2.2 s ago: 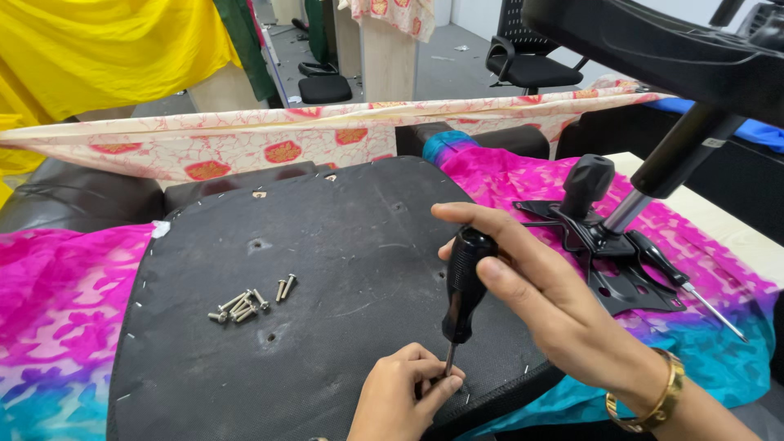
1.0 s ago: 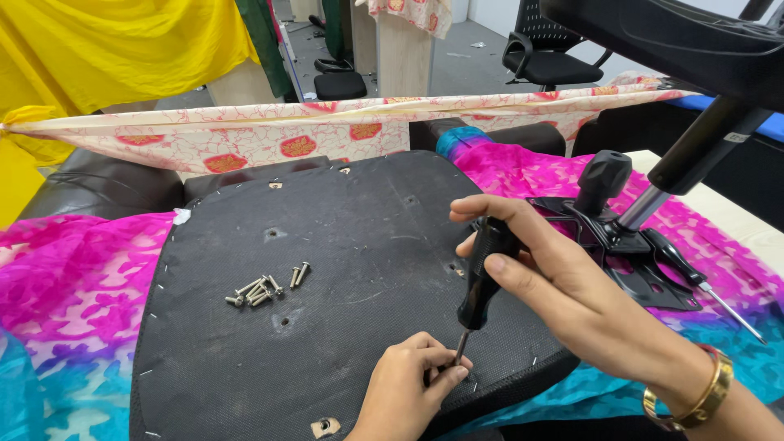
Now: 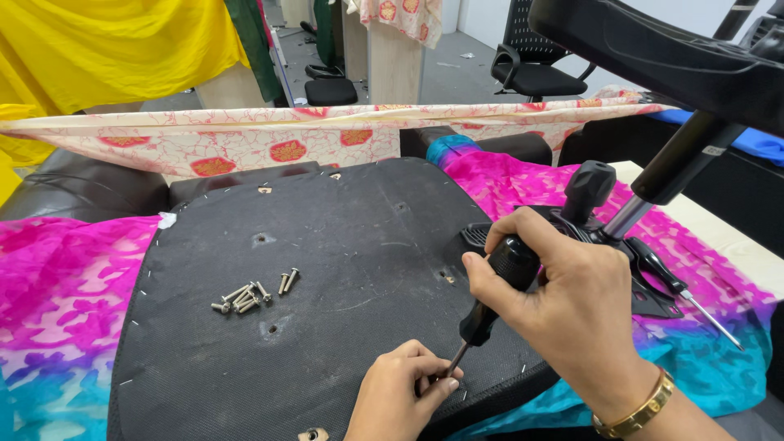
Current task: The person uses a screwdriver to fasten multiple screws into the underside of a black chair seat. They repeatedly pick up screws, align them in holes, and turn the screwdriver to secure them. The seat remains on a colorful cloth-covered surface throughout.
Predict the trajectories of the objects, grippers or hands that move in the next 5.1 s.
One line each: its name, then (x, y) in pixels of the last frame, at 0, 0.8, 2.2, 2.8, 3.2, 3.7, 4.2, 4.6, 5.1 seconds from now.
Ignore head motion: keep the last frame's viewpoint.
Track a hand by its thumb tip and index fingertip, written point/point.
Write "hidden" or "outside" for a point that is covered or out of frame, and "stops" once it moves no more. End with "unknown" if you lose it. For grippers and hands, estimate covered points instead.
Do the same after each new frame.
black-handled screwdriver: (485, 312) (476, 321) (470, 282) (468, 292) (457, 292) (462, 281) (425, 276) (394, 286) (390, 292)
black chair seat: (339, 296) (339, 296) (339, 296) (339, 296) (339, 296) (339, 296) (339, 296) (339, 296) (323, 303)
left hand: (453, 381)/(457, 374) (450, 386)/(450, 379) (496, 290)/(493, 311) (512, 304)/(482, 305) (492, 286)/(485, 324) (493, 311)/(479, 316) (402, 361)/(386, 316) (191, 353)/(118, 332) (174, 334)/(75, 357)
right hand: (472, 260)/(500, 253) (447, 290)/(467, 273) (427, 272)/(473, 252) (456, 283)/(460, 229) (438, 292)/(453, 241) (430, 272)/(462, 230) (411, 295)/(414, 282) (386, 296)/(403, 280) (387, 306)/(399, 287)

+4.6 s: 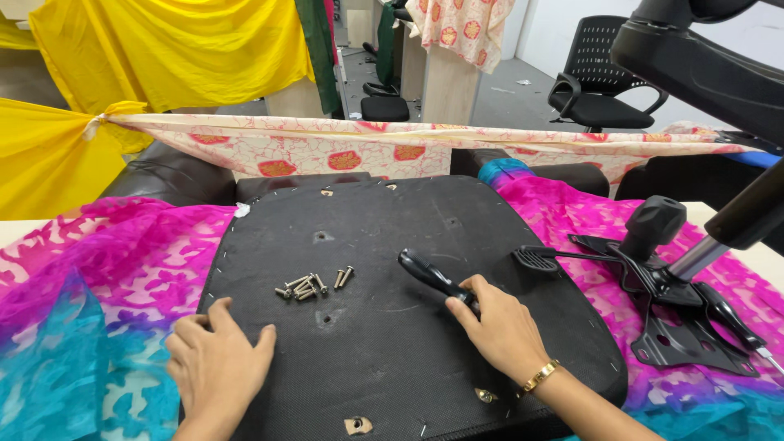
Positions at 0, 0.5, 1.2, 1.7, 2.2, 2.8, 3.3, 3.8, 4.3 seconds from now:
black-handled screwdriver: (456, 292) (451, 297) (442, 297) (441, 297) (441, 302) (442, 299) (443, 301) (334, 280) (341, 302)
silver screw: hidden hidden hidden hidden (317, 284) (311, 286) (343, 392) (332, 392) (335, 387)
left hand: (269, 329)/(215, 301) (255, 310)/(175, 319) (275, 278)/(235, 247) (320, 290)/(314, 257) (319, 288)/(311, 283) (311, 290)/(312, 276) (345, 398)/(343, 380) (346, 400)/(337, 386) (352, 394)/(338, 381)
right hand: (449, 300)/(464, 287) (448, 310)/(460, 294) (437, 309)/(453, 295) (435, 308)/(451, 293) (437, 311)/(453, 297) (437, 310)/(453, 294) (432, 306)/(446, 296) (337, 289)/(319, 277) (341, 318)/(326, 293)

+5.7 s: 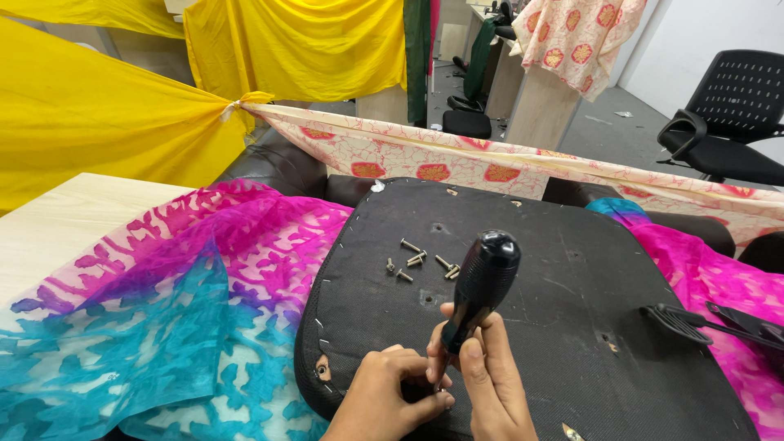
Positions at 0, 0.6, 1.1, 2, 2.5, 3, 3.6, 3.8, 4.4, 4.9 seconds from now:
black-handled screwdriver: (466, 318) (469, 316) (477, 311) (469, 308) (462, 306) (465, 305) (458, 306) (455, 303) (470, 303) (498, 297)
left hand: (451, 402)/(440, 388) (450, 405)/(441, 387) (448, 404)/(439, 383) (459, 399)/(445, 389) (457, 398)/(450, 386) (456, 404)/(449, 384) (441, 395)/(441, 384) (445, 394)/(451, 383) (445, 388)/(448, 381) (440, 407)/(455, 360)
right hand: (472, 339)/(444, 310) (478, 337)/(449, 309) (488, 326)/(453, 305) (460, 335)/(453, 314) (466, 332)/(451, 295) (459, 324)/(448, 281) (433, 327)/(452, 283) (450, 315)/(457, 272) (448, 313)/(464, 270) (487, 295)/(512, 241)

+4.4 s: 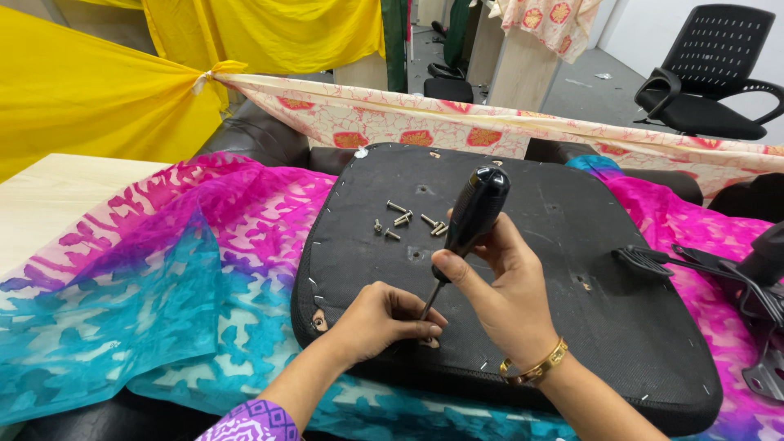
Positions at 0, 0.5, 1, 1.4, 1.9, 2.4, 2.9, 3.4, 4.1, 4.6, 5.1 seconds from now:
black-handled screwdriver: (457, 249) (483, 240) (503, 260) (527, 264) (648, 317) (625, 363) (662, 349) (560, 341) (557, 330) (551, 319) (519, 263)
black chair seat: (492, 265) (492, 265) (492, 265) (492, 265) (476, 266) (470, 251) (490, 263) (492, 260) (487, 266) stops
silver screw: (424, 330) (426, 331) (434, 336) (410, 331) (410, 331) (410, 331) (410, 331) (425, 337) (442, 344) (459, 326) (472, 340)
left hand: (436, 332)/(439, 327) (432, 348)/(445, 307) (436, 347)/(447, 307) (371, 289)/(360, 260) (314, 280)/(271, 311) (320, 252)/(290, 297) (349, 304)/(288, 316) (446, 314)/(398, 275) (442, 353)/(418, 322) (457, 333)/(434, 330) (460, 341)/(449, 327)
right hand: (436, 258)/(450, 218) (472, 238)/(495, 188) (496, 260)/(517, 215) (522, 267)/(539, 230) (600, 328)/(645, 305) (582, 411)/(596, 329) (632, 406)/(627, 317) (533, 365)/(546, 331) (526, 357)/(542, 324) (519, 328)/(538, 319) (507, 241)/(504, 221)

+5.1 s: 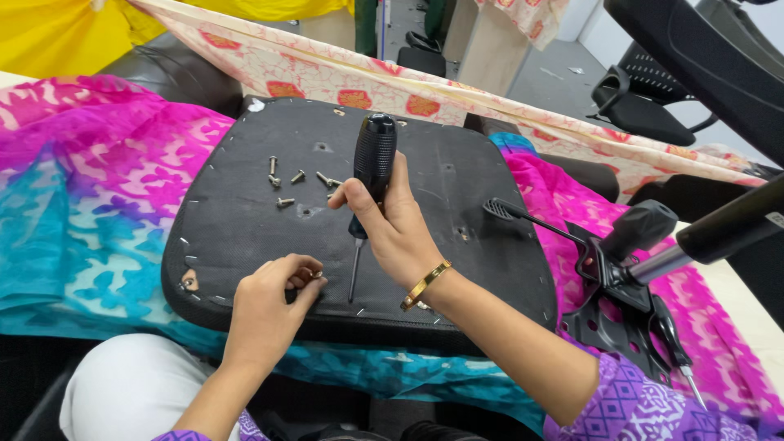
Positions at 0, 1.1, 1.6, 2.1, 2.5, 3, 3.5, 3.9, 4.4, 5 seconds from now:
black-handled screwdriver: (365, 206) (346, 187) (321, 202) (366, 189) (364, 189) (369, 178) (355, 194) (329, 200) (322, 194) (309, 174)
silver screw: (317, 276) (320, 279) (321, 278) (320, 277) (321, 273) (319, 279) (311, 285) (307, 286) (309, 280) (310, 296)
left hand: (323, 282)/(316, 268) (322, 288)/(317, 271) (320, 287)/(315, 271) (320, 286)/(312, 276) (319, 284)/(319, 260) (319, 287)/(314, 273) (311, 292)/(302, 282) (319, 288)/(300, 282) (327, 274)/(313, 278) (308, 291)/(295, 282)
right hand: (349, 182)/(360, 166) (320, 180)/(361, 121) (300, 220)/(316, 133) (343, 190)/(391, 112) (346, 186)/(394, 110) (354, 171)/(413, 95) (335, 193)/(386, 111) (301, 215)/(336, 123) (316, 165)/(322, 113) (308, 181)/(296, 129)

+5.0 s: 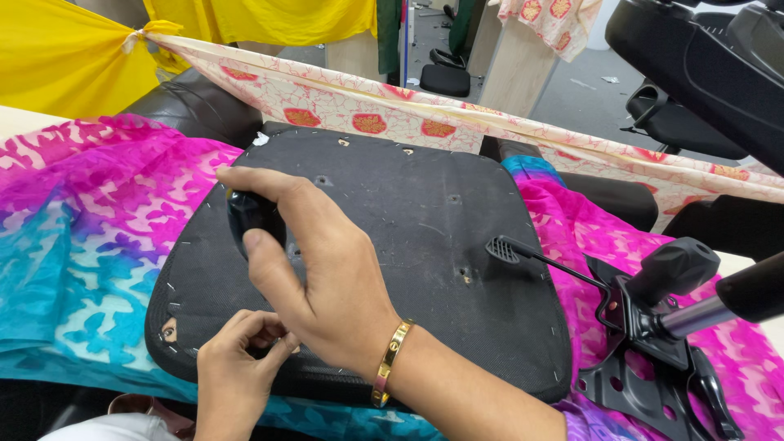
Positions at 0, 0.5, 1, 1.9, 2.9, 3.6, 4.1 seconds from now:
black-handled screwdriver: (257, 235) (264, 235) (295, 236) (265, 254) (278, 260) (256, 255) (248, 270)
left hand: (296, 336)/(283, 325) (304, 338)/(292, 326) (308, 331)/(296, 332) (305, 331)/(298, 331) (306, 328)/(304, 327) (304, 329)/(305, 324) (305, 333)/(306, 331)
right hand: (255, 243)/(243, 187) (245, 224)/(253, 175) (239, 216)/(289, 168) (268, 209)/(235, 171) (231, 203)/(240, 181) (254, 205)/(233, 170) (227, 210)/(208, 183)

